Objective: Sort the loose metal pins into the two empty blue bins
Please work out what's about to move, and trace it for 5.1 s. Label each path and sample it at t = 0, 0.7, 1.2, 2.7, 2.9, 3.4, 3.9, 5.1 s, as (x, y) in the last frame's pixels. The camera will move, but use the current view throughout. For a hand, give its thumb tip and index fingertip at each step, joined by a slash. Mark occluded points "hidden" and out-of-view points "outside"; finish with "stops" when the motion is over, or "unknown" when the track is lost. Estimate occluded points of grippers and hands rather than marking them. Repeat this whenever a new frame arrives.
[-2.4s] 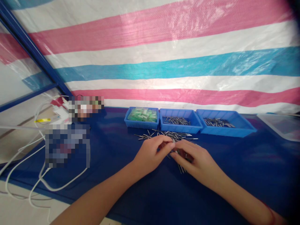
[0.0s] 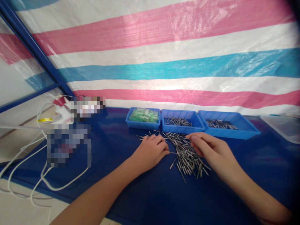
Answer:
thin metal pin: (171, 153) (178, 145) (176, 146) hidden hidden hidden hidden hidden
left hand: (170, 153)/(166, 152) (177, 149)/(177, 145) (178, 151)/(177, 148) (170, 150)/(179, 148) (176, 150)/(180, 141) (178, 149)/(177, 146) (179, 151)/(177, 151) (171, 148)/(170, 149)
right hand: (192, 138)/(187, 140) (181, 145)/(181, 145) (183, 149)/(177, 146) (190, 138)/(187, 144) (181, 149)/(177, 146) (183, 146)/(181, 145) (183, 150)/(179, 148) (190, 138)/(185, 139)

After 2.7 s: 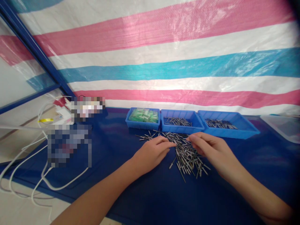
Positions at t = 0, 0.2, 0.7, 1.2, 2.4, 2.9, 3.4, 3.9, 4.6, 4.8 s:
left hand: (169, 150)/(178, 148) (175, 150)/(179, 140) (177, 148)/(177, 146) (178, 151)/(176, 151) (170, 148)/(169, 149) (175, 146)/(176, 141) (175, 146)/(176, 145) (176, 148)/(177, 148) (187, 169)/(188, 161) (183, 165)/(184, 163)
right hand: (189, 138)/(187, 143) (180, 148)/(176, 146) (182, 146)/(180, 145) (182, 150)/(178, 148) (189, 138)/(184, 139) (176, 153)/(175, 161) (177, 151)/(176, 154) (183, 147)/(184, 148) (218, 122)/(220, 111) (209, 126)/(212, 116)

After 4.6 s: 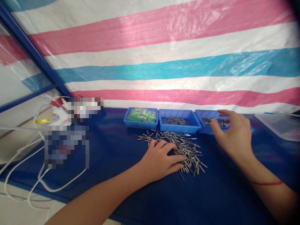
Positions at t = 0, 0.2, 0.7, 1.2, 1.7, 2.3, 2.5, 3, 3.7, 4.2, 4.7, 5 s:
thin metal pin: hidden hidden hidden hidden (174, 139) (176, 144) (175, 142) (173, 147) (197, 118) hidden hidden hidden
left hand: (184, 167)/(185, 159) (181, 163)/(181, 162) (176, 163)/(177, 158) (171, 155)/(176, 153) (166, 145)/(175, 138) (177, 151)/(178, 141) (176, 148)/(176, 146) (179, 151)/(176, 149) (181, 160)/(177, 149) (172, 162)/(170, 159) (171, 146)/(171, 146) (175, 149)/(177, 148)
right hand: (214, 121)/(215, 110) (205, 125)/(208, 115) (192, 134)/(192, 125) (189, 137)/(187, 129) (180, 144)/(178, 140) (177, 146)/(174, 147) (178, 145)/(176, 143) (178, 148)/(176, 148) (201, 126)/(197, 129) (208, 121)/(202, 124) (179, 146)/(175, 146) (180, 144)/(175, 146)

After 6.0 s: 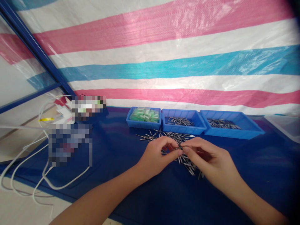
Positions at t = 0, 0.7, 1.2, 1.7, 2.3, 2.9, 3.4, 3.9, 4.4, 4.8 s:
thin metal pin: hidden hidden (169, 155) (176, 146) (179, 147) (180, 146) hidden hidden hidden hidden
left hand: (183, 153)/(179, 152) (173, 157)/(171, 156) (168, 160)/(167, 157) (174, 150)/(175, 152) (181, 151)/(180, 145) (180, 150)/(175, 144) (163, 149)/(165, 144) (169, 146)/(166, 145) (182, 150)/(177, 142) (176, 143)/(176, 144)
right hand: (186, 151)/(181, 149) (226, 119)/(218, 120) (200, 131)/(195, 131) (180, 150)/(177, 147) (183, 149)/(181, 149) (180, 150)/(178, 152) (224, 118)/(216, 121) (186, 143)/(183, 144) (180, 150)/(174, 151) (181, 149)/(174, 149)

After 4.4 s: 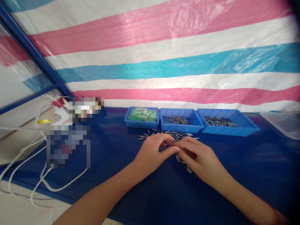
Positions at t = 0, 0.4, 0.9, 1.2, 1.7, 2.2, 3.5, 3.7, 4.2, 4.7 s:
pile of loose metal pins: (178, 150) (178, 150) (178, 150) (178, 150) (178, 150) (177, 147) (183, 149) (186, 151) stops
thin metal pin: (174, 144) (175, 143) (179, 142) (187, 132) hidden hidden hidden hidden hidden hidden
thin metal pin: hidden hidden hidden hidden hidden hidden hidden (175, 134) (174, 139) (174, 141)
left hand: (179, 149)/(174, 141) (173, 142)/(173, 143) (173, 144)/(174, 144) (175, 148)/(176, 142) (159, 167)/(157, 135) (169, 162)/(163, 137) (186, 147)/(176, 128) (175, 139)/(172, 128) (173, 139)/(173, 140) (173, 139)/(173, 138)
right hand: (177, 149)/(171, 150) (178, 148)/(172, 148) (184, 145)/(185, 146) (198, 132)/(198, 138) (196, 151)/(199, 126) (179, 165)/(180, 137) (188, 142)/(185, 143) (182, 137)/(179, 137) (174, 144)/(171, 143) (175, 145)/(170, 145)

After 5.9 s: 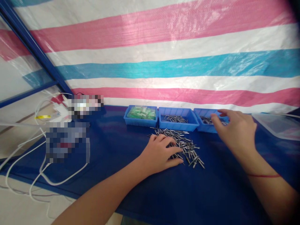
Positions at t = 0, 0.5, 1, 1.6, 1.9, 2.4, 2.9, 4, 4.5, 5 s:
thin metal pin: hidden hidden hidden (172, 141) (172, 140) (173, 139) (178, 135) hidden hidden hidden
left hand: (184, 162)/(182, 152) (181, 162)/(179, 156) (179, 150)/(177, 149) (177, 146)/(173, 143) (176, 143)/(169, 138) (174, 137)/(170, 137) (171, 134)/(172, 134) (174, 149)/(171, 147) (175, 152)/(171, 150) (175, 151)/(172, 151)
right hand: (215, 116)/(216, 112) (191, 129)/(189, 126) (183, 136)/(180, 136) (174, 142)/(172, 144) (173, 144)/(171, 145) (171, 144)/(168, 147) (179, 139)/(178, 138) (186, 133)/(183, 130) (181, 137)/(179, 138) (180, 139)/(179, 140)

